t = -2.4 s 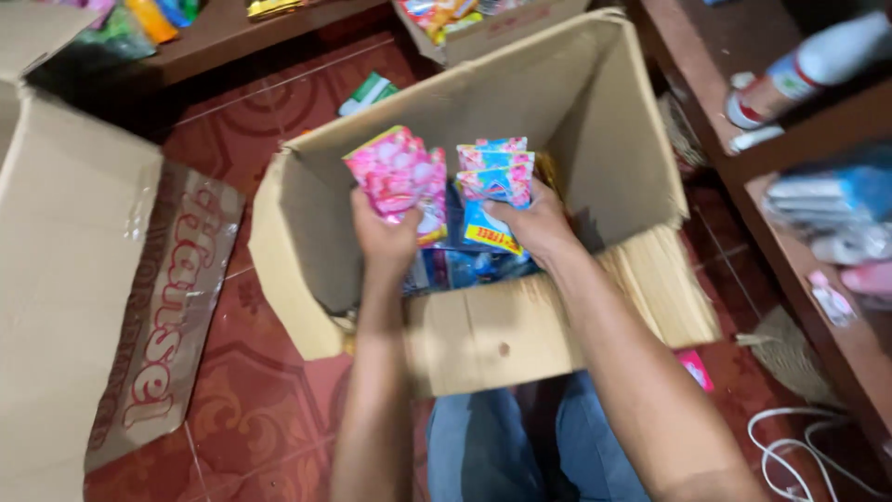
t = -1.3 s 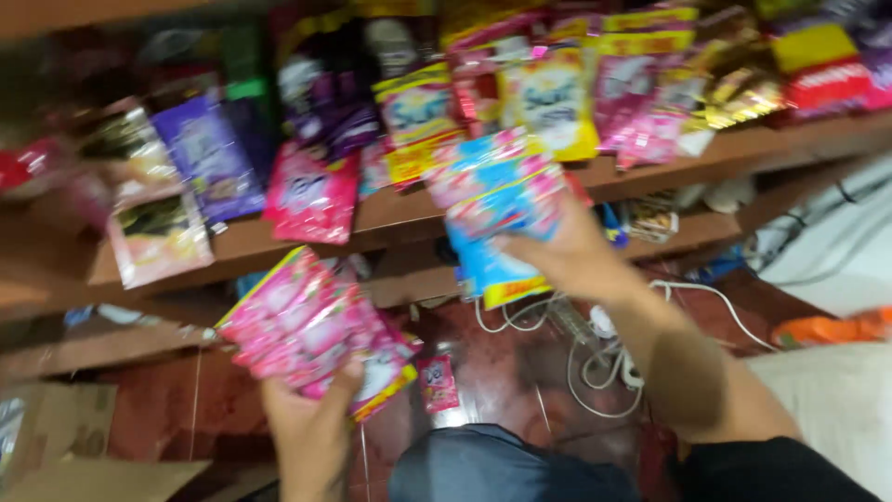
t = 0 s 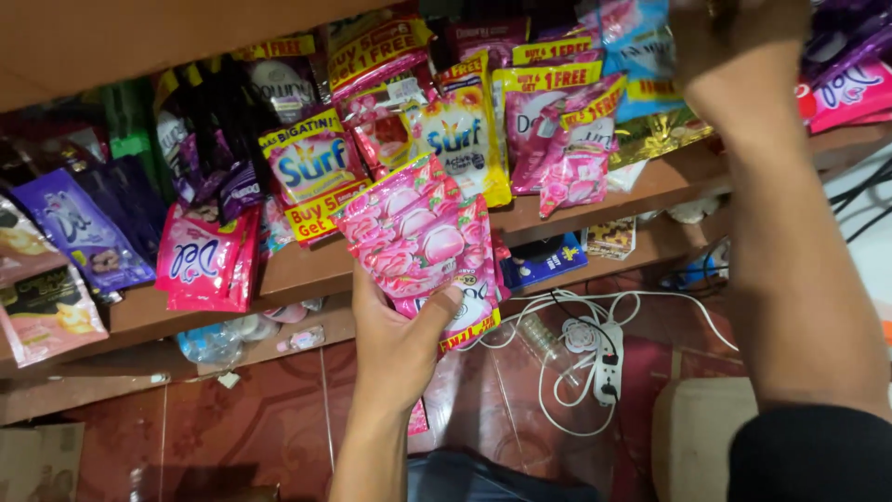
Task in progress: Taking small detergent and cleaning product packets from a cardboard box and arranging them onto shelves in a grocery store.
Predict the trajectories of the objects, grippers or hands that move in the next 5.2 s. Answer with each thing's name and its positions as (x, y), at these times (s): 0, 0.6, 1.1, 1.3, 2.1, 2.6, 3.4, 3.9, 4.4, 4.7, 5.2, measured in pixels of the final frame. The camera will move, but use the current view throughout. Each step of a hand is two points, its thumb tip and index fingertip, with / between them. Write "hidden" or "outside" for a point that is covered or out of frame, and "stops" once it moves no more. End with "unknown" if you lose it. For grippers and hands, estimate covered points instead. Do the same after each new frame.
pink Downy sachet bundle: (422, 251) (418, 256) (409, 256) (427, 256) (547, 36) (574, 30) hidden hidden hidden hidden hidden
blue Downy sachet bundle: (640, 56) (662, 28) (670, 57) (670, 57) (670, 57) (670, 57) hidden hidden hidden hidden hidden
left hand: (456, 285)/(409, 228) (450, 288)/(402, 233) (448, 287)/(401, 234) (459, 285)/(407, 232) (476, 297)/(451, 253) (454, 306)/(433, 268) outside outside outside outside outside
right hand: (696, 3)/(690, 7) (651, 115)/(657, 80) (673, 138)/(713, 94) (609, 230)/(627, 169) (562, 3)/outside (612, 36)/outside (239, 376)/(236, 357) outside outside outside outside

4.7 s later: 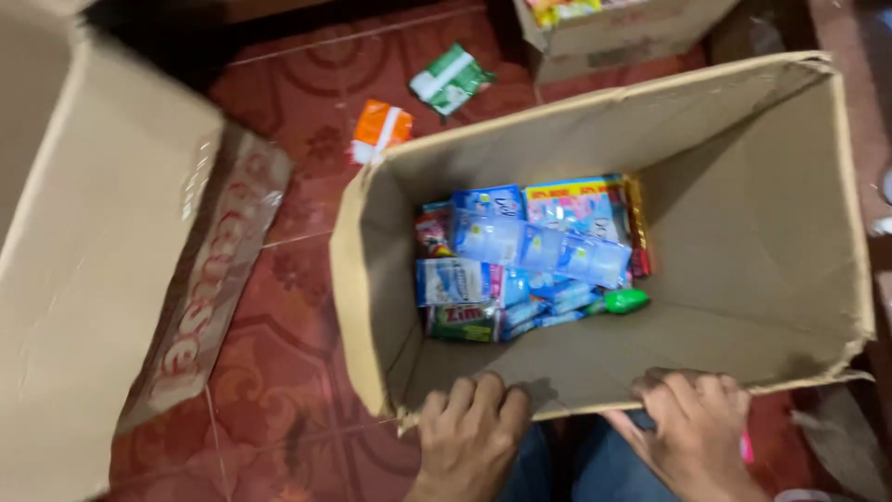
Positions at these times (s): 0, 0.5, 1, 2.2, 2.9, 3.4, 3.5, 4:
open plain cardboard box of packets: (599, 244) (599, 214) (645, 197) (756, 255) outside outside outside outside
left hand: (521, 407)/(512, 408) (539, 350)/(546, 336) (571, 362)/(557, 341) (500, 230)/(479, 208) outside outside outside outside
right hand: (609, 411)/(638, 391) (637, 370)/(632, 344) (692, 371)/(684, 356) outside outside outside outside outside

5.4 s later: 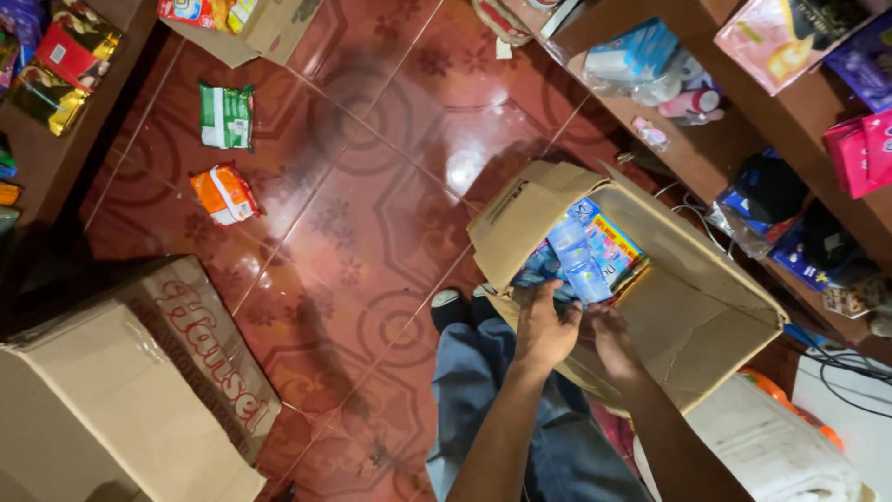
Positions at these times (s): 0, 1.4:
open plain cardboard box of packets: (624, 286) (622, 206)
left hand: (578, 305)/(558, 282) (491, 260)/(490, 242)
right hand: (594, 313)/(584, 315) (519, 261)/(530, 251)

